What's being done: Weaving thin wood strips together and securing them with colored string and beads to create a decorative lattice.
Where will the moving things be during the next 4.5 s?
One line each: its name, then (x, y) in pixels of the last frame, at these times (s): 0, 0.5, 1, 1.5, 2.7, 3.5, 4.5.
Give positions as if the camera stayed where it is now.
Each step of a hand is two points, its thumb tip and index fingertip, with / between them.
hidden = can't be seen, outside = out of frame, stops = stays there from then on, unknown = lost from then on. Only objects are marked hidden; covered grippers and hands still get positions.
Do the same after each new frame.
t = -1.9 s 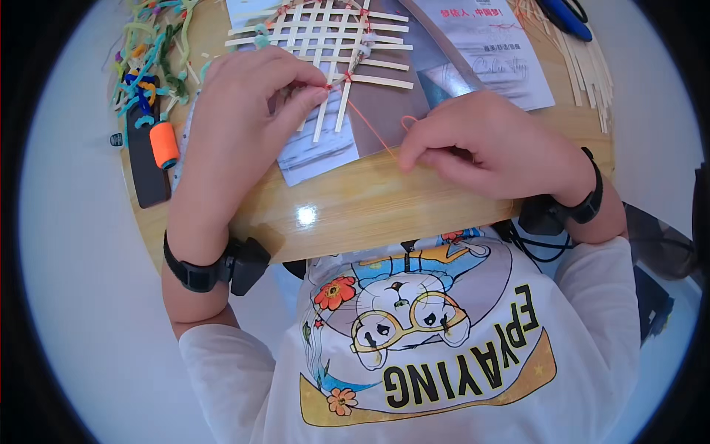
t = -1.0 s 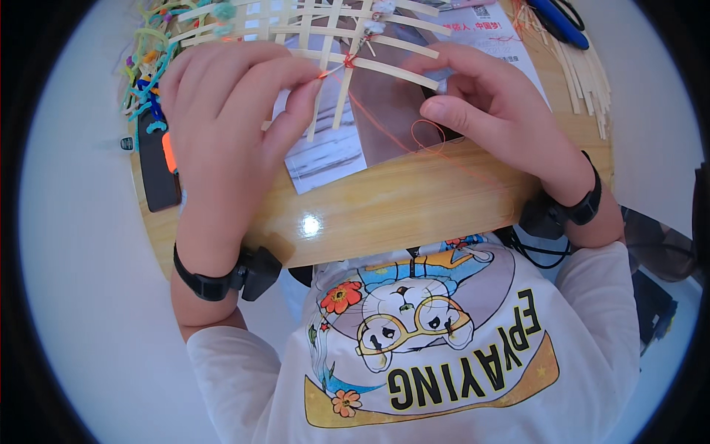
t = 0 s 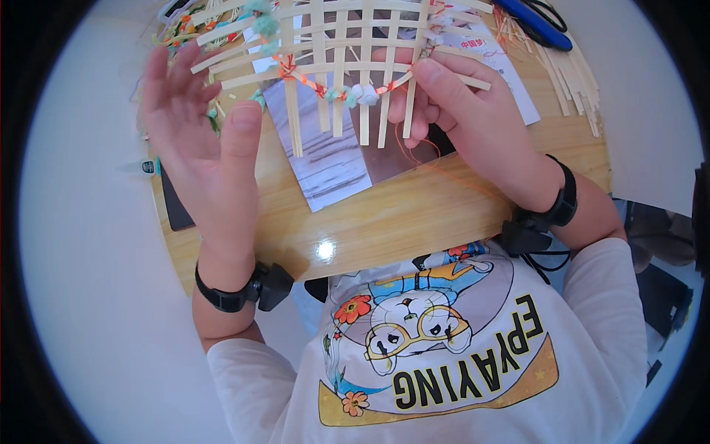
woven wood-strip lattice: (349, 33) (327, 72) (332, 74) (346, 86) (337, 94) stops
left hand: (253, 97)/(163, 51) (290, 92)/(315, 123) (304, 98)/(326, 120) (326, 115)/(346, 131) (313, 136)/(317, 116) (321, 144)/(324, 126) (300, 130)/(308, 110)
right hand: (418, 62)/(378, 63) (414, 73)/(380, 101) (408, 72)/(385, 124) (390, 96)/(380, 150) (379, 82)/(365, 152) (373, 93)/(357, 155) (391, 66)/(363, 144)

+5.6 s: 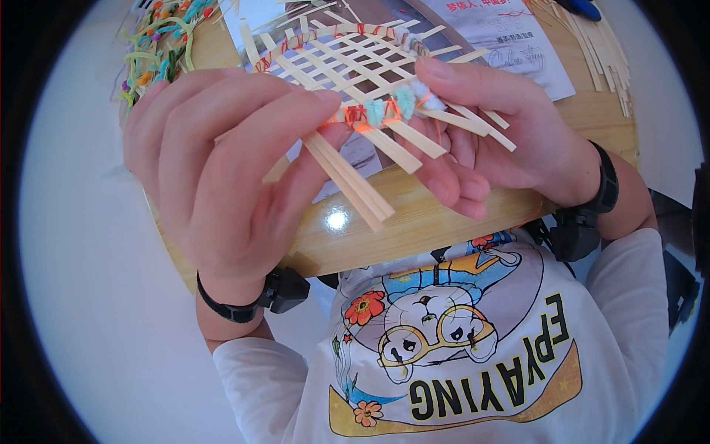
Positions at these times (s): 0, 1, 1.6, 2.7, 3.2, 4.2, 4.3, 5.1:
woven wood-strip lattice: (346, 67) (368, 14) (398, 7) (376, 21) (366, 19) outside outside (207, 9)
long orange string: hidden hidden hidden hidden hidden (379, 118) (383, 126) outside
left hand: (294, 129)/(308, 106) (285, 107)/(253, 19) (293, 111)/(274, 50) (341, 138)/(334, 92) (356, 141)/(348, 82) (240, 58)/(288, 49) (250, 61)/(290, 54) (236, 57)/(243, 60)
right hand: (420, 44)/(424, 161) (427, 62)/(405, 134) (428, 127)/(400, 97) (414, 153)/(392, 121) (407, 148)/(420, 123) (409, 156)/(391, 145) (407, 157)/(384, 148) unknown

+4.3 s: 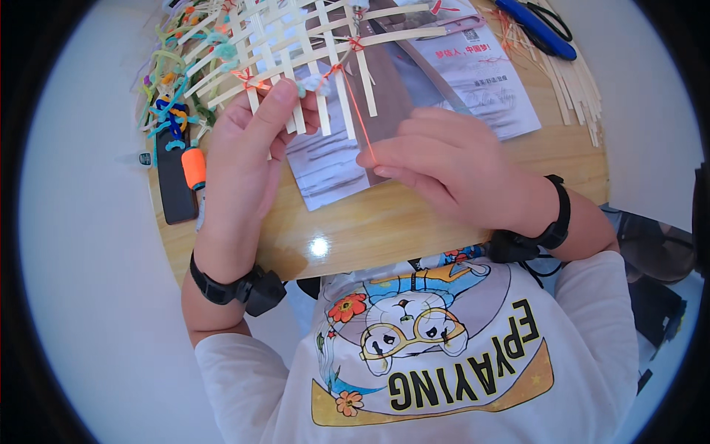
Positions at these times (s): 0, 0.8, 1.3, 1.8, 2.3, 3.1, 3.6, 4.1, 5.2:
woven wood-strip lattice: (283, 29) (244, 27) (223, 20) (204, 26) (212, 40) (196, 36) (196, 38) (197, 36) (243, 30)
long orange string: (367, 142) (490, 45) (477, 43) (457, 40) (413, 98) (418, 96) (432, 44) (455, 67) (358, 83)
left hand: (277, 80)/(305, 79) (262, 74)/(265, 77) (241, 64)/(243, 72) (219, 63)/(224, 71) (226, 73)/(230, 82) (215, 71)/(220, 77) (218, 74)/(223, 75) (217, 75)/(221, 73) (278, 106)/(252, 83)
right hand: (384, 169)/(367, 160) (644, 117)/(603, 113) unknown

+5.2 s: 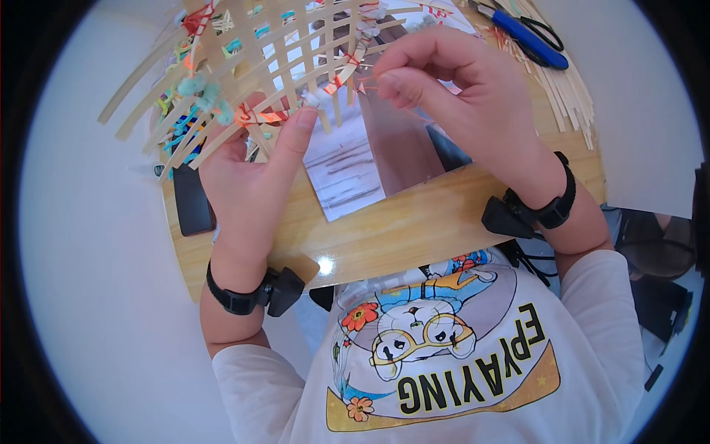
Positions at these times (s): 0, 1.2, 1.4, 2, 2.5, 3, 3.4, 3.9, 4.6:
woven wood-strip lattice: (272, 42) (419, 148) (402, 138) (308, 46) (247, 43) (247, 43) (298, 52) (316, 59) (283, 56)
long orange string: (383, 98) hidden hidden (404, 91) (378, 121) (422, 134) (437, 107) (445, 114) (454, 119)
left hand: (306, 116)/(278, 94) (334, 155)/(330, 136) (335, 146)/(313, 119) (315, 102)/(312, 97) (276, 92)/(276, 84) (270, 92)/(268, 86) (303, 101)/(302, 95) (323, 110)/(313, 92) (285, 98)/(292, 89)
right hand: (388, 82)/(386, 75) (403, 119)/(378, 106) (390, 114)/(365, 103) (422, 72)/(413, 60) (393, 117)/(388, 113) (439, 127)/(436, 125) (429, 73)/(427, 64) (452, 55)/(450, 41) (494, 10)/(493, 1)

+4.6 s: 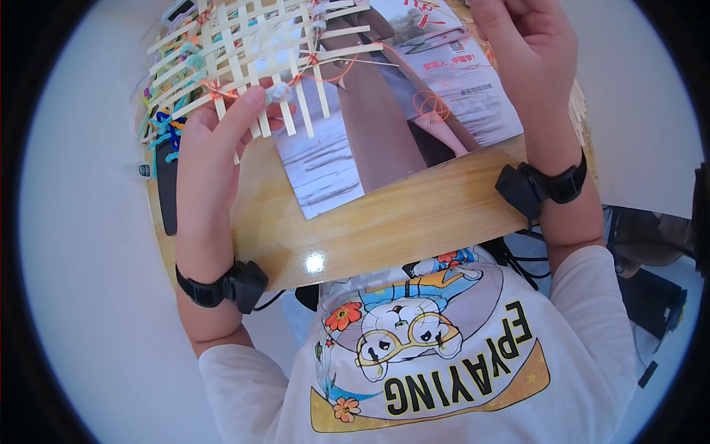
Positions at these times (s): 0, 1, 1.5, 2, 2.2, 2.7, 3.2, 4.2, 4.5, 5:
woven wood-strip lattice: (253, 47) (265, 35) (253, 36) (282, 50) (293, 50) (297, 63) (305, 69) (416, 98) (421, 108) (285, 54)
long orange string: (430, 105) (427, 106) (417, 86) (351, 99) (352, 99) (357, 102) hidden hidden hidden (346, 113)
left hand: (252, 88)/(263, 80) (272, 96)/(276, 80) (256, 91)/(265, 80) (299, 116)/(280, 87) (309, 126)/(283, 88) (313, 142)/(296, 96) (308, 136)/(286, 106) (351, 211)/(313, 130) (368, 259)/(341, 102) (289, 124)/(286, 97)
right hand: outside (421, 92)/(418, 91) (422, 27)/(413, 21) (368, 95)/(371, 82) (364, 101)/(367, 87) (361, 87)/(364, 79) (351, 93)/(351, 107) (385, 143)/(373, 130) (367, 85)/(364, 78) (352, 96)/(348, 107)

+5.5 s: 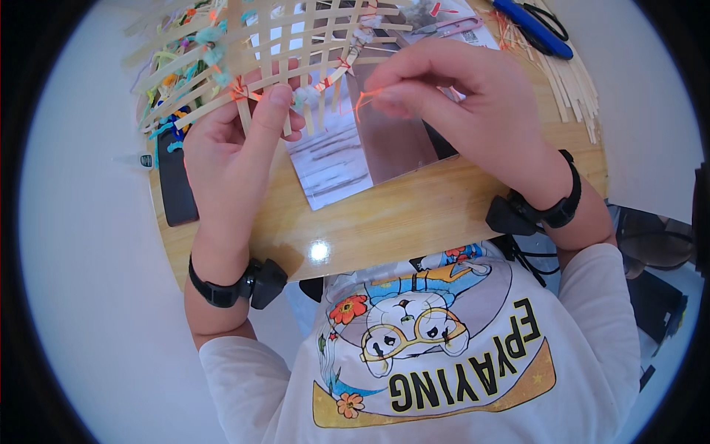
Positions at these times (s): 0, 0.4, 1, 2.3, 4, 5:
woven wood-strip lattice: (288, 36) (280, 40) (272, 41) (305, 55) (304, 66) (263, 49)
long orange string: (364, 102) (414, 128) (411, 113) (404, 131) (405, 150) (410, 121)
left hand: (279, 89)/(287, 82) (267, 106)/(277, 93) (266, 95)/(275, 90) (295, 93)/(308, 92) (287, 98)/(310, 99) (245, 88)/(270, 90)
right hand: (390, 95)/(383, 94) (489, 431)/(460, 410) (523, 410)/(489, 390) (382, 85)/(383, 70) (371, 111)/(366, 94) (444, 15)/(428, 5)

